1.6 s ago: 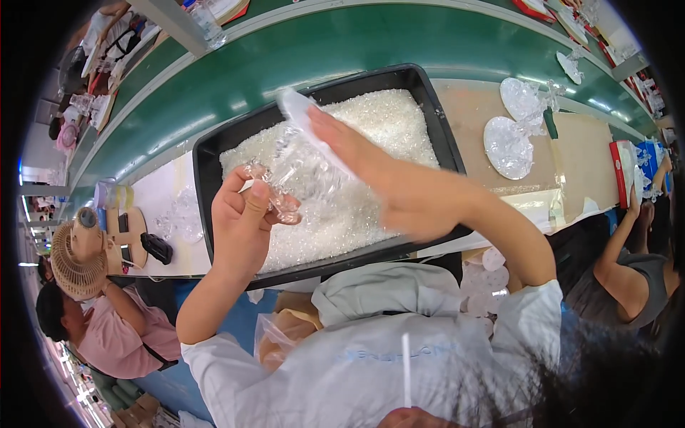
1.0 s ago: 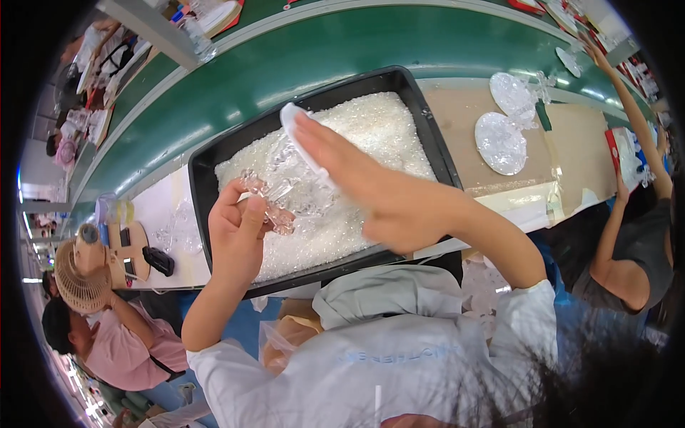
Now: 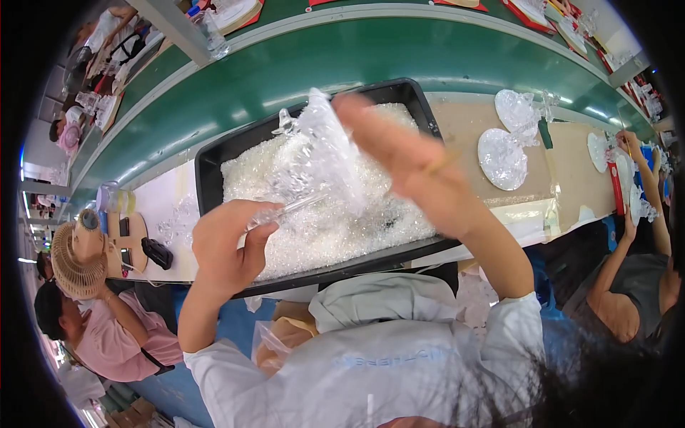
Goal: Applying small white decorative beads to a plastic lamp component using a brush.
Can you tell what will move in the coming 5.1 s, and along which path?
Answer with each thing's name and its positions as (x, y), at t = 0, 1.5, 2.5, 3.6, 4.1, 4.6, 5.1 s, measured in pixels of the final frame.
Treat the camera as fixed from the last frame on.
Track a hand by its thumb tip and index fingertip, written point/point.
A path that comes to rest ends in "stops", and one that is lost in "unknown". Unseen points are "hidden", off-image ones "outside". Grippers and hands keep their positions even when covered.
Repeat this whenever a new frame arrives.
clear plastic snowflake ornament on round white base: (316, 166) (311, 176) (308, 184) (312, 179) (312, 180) (307, 179) (307, 177)
small wooden brush with gold ferrule: (439, 164) (425, 215) (401, 240) (402, 249) (408, 245) stops
left hand: (273, 224)/(266, 207) (325, 173)/(277, 144) (316, 188)/(280, 163) (308, 197)/(279, 165) (305, 200)/(277, 166) (297, 212)/(259, 182) (296, 219)/(259, 195)
right hand: (399, 188)/(355, 104) (460, 200)/(420, 211) (383, 238)/(384, 229) (377, 245)/(382, 236) (388, 243)/(392, 235) (386, 234)/(394, 227) (379, 249)/(396, 232)

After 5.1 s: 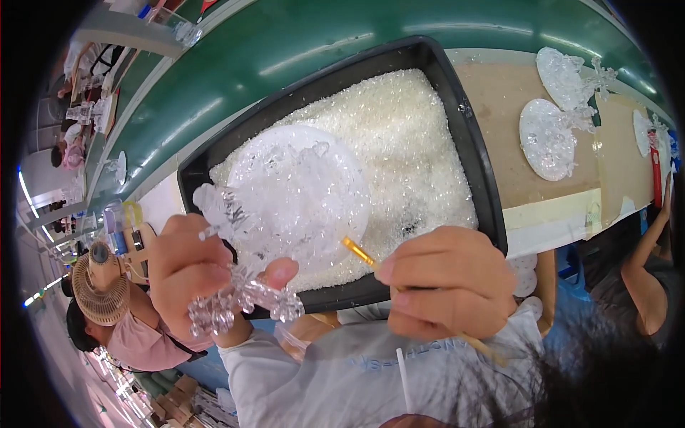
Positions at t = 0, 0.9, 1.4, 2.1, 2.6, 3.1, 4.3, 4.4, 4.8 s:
clear plastic snowflake ornament on round white base: (285, 214) (288, 221) (284, 222) (283, 231) (283, 238) (280, 234) (301, 216) (289, 214) (291, 213)
small wooden brush with gold ferrule: (422, 300) (421, 301) (427, 295) (435, 288) (434, 287) (445, 302) (413, 268) (452, 276) (457, 284)
left hand: (283, 264)/(222, 269) (293, 290)/(218, 307) (234, 325)/(207, 301) (264, 321)/(204, 321) (256, 325)/(197, 326) (244, 326)/(207, 305) (257, 210)/(223, 168) (252, 205)/(224, 177) (273, 223)/(254, 199)
right hand: (385, 302)/(405, 288) (399, 301)/(418, 296) (405, 307)/(427, 292) (390, 307)/(419, 280) (405, 288)/(421, 275) (416, 294)/(430, 290) (373, 266)/(369, 237) (413, 302)/(413, 269) (424, 285)/(442, 272)

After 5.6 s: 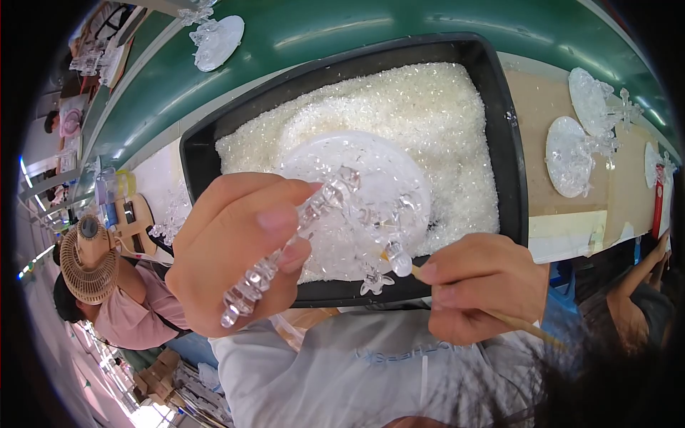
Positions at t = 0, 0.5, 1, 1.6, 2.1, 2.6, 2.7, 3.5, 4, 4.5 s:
clear plastic snowflake ornament on round white base: (351, 209) (351, 223) (354, 225) (353, 229) (346, 238) (350, 241) (359, 236) (352, 223) (355, 227) (348, 231)
small wooden brush with gold ferrule: (469, 299) (426, 321) (416, 317) (458, 296) (441, 291) (455, 298) (463, 295) (509, 264) (504, 267) (499, 283)
left hand: (296, 233)/(280, 195) (323, 228)/(314, 201) (318, 226)/(303, 199) (309, 230)/(300, 203) (312, 230)/(294, 197) (301, 233)/(269, 195) (300, 233)/(271, 191) (274, 228)/(262, 178) (281, 246)/(262, 198) (290, 262)/(276, 242)
right hand: (429, 302)/(443, 293) (399, 290)/(387, 296) (387, 298)/(384, 298) (420, 269)/(428, 265) (409, 267)/(416, 261) (432, 269)/(435, 272) (435, 264)/(438, 268) (466, 259)/(464, 261) (458, 260)/(460, 257) (458, 268)/(468, 269)

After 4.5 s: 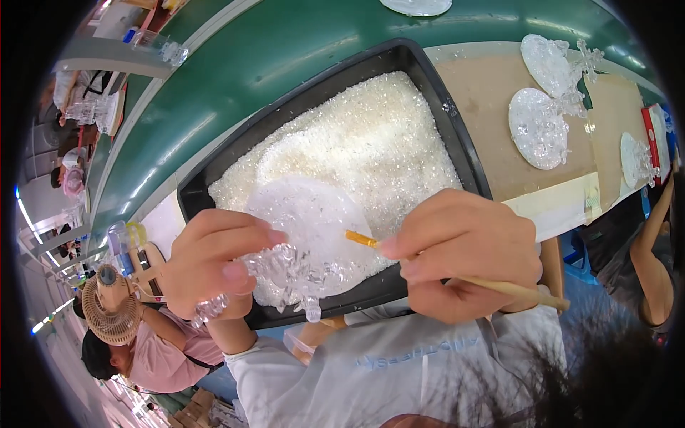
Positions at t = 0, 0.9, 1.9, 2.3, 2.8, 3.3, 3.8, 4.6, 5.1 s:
clear plastic snowflake ornament on round white base: (300, 244) (311, 261) (318, 266) (306, 251) (308, 250) (308, 251) (300, 253) (293, 257) (298, 259)
small wooden brush with gold ferrule: (455, 271) (428, 289) (421, 289) (451, 302) (409, 317) (411, 318) (409, 323) (429, 315) (425, 311)
left hand: (255, 273)/(245, 260) (292, 318)/(289, 310) (306, 325)/(308, 322) (253, 255)/(233, 231) (259, 255)/(230, 237) (266, 267)/(235, 248) (249, 266)/(216, 249) (203, 265)/(180, 233) (202, 273)/(176, 245)
right hand: (416, 264)/(409, 262) (389, 299)/(390, 279) (391, 294)/(385, 281) (426, 327)/(450, 317) (381, 297)/(386, 298) (376, 300)/(380, 292) (391, 313)/(392, 311) (397, 310)/(409, 298) (387, 304)/(401, 298)

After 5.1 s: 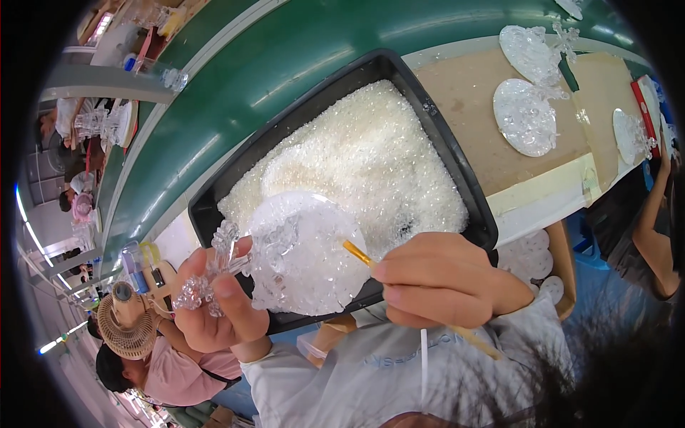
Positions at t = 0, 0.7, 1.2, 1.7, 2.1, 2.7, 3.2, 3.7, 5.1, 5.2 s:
clear plastic snowflake ornament on round white base: (296, 255) (295, 257) (286, 274) (296, 266) outside outside stops
small wooden brush with gold ferrule: (420, 300) (434, 298) (429, 308) (537, 270) (605, 33) hidden hidden (303, 294) (367, 254) (360, 261)
clear plastic snowflake ornament on round white base: (569, 7) (569, 7) (569, 7) (569, 7) (569, 7) hidden hidden (288, 187) (312, 209) (314, 211)
left hand: (214, 278)/(189, 254) (236, 311)/(225, 277) (249, 331)/(215, 321) (263, 310)/(244, 270) (264, 0)/outside (303, 30)/outside (276, 126)/(271, 82) (217, 280)/(208, 240) (273, 275)/(258, 274) (283, 277)/(263, 278)
right hand: (385, 296)/(394, 287) (404, 300)/(413, 292) (407, 314)/(415, 306) (530, 278)/(527, 267) unknown

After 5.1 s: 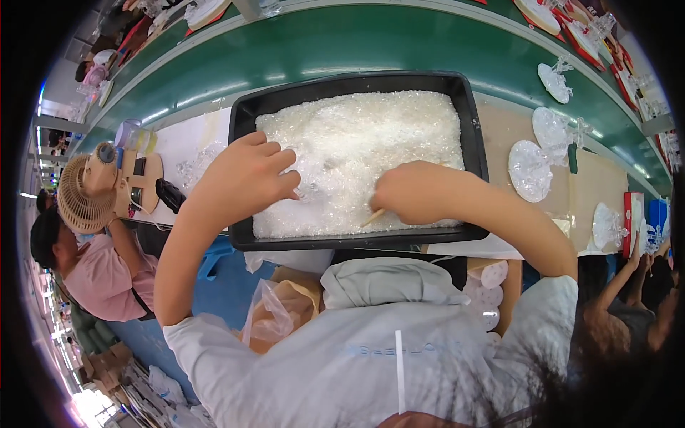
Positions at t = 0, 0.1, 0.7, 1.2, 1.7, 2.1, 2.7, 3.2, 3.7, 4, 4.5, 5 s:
small wooden brush with gold ferrule: (374, 217) (368, 219) (387, 225) (394, 141) (399, 134) (414, 130) (431, 139) (445, 148) hidden hidden hidden (453, 172)
clear plastic snowflake ornament on round white base: (312, 180) (314, 182) (324, 171) (333, 139) (340, 140) (344, 140) (336, 125) (333, 126) (336, 131) (346, 126) (342, 126) (368, 118)
left hand: (287, 194)/(277, 184) (296, 200)/(281, 189) (319, 182)/(299, 179) (316, 178)/(301, 165) (332, 182)/(316, 170) (326, 165)/(315, 156) (311, 184)/(320, 173) (317, 174)/(312, 160) (296, 138)/(299, 141) (303, 134)/(308, 138) (297, 131)/(303, 135) (317, 126)/(319, 130)
right hand: (411, 203)/(395, 206) (400, 207)/(380, 212) (415, 212)/(383, 211) (421, 155)/(391, 133) (412, 148)/(382, 125) (410, 151)/(376, 111) (408, 160)/(372, 98) (424, 137)/(401, 72) (435, 170)/(417, 90) (438, 159)/(437, 76) (432, 180)/(403, 90) (418, 183)/(388, 96)

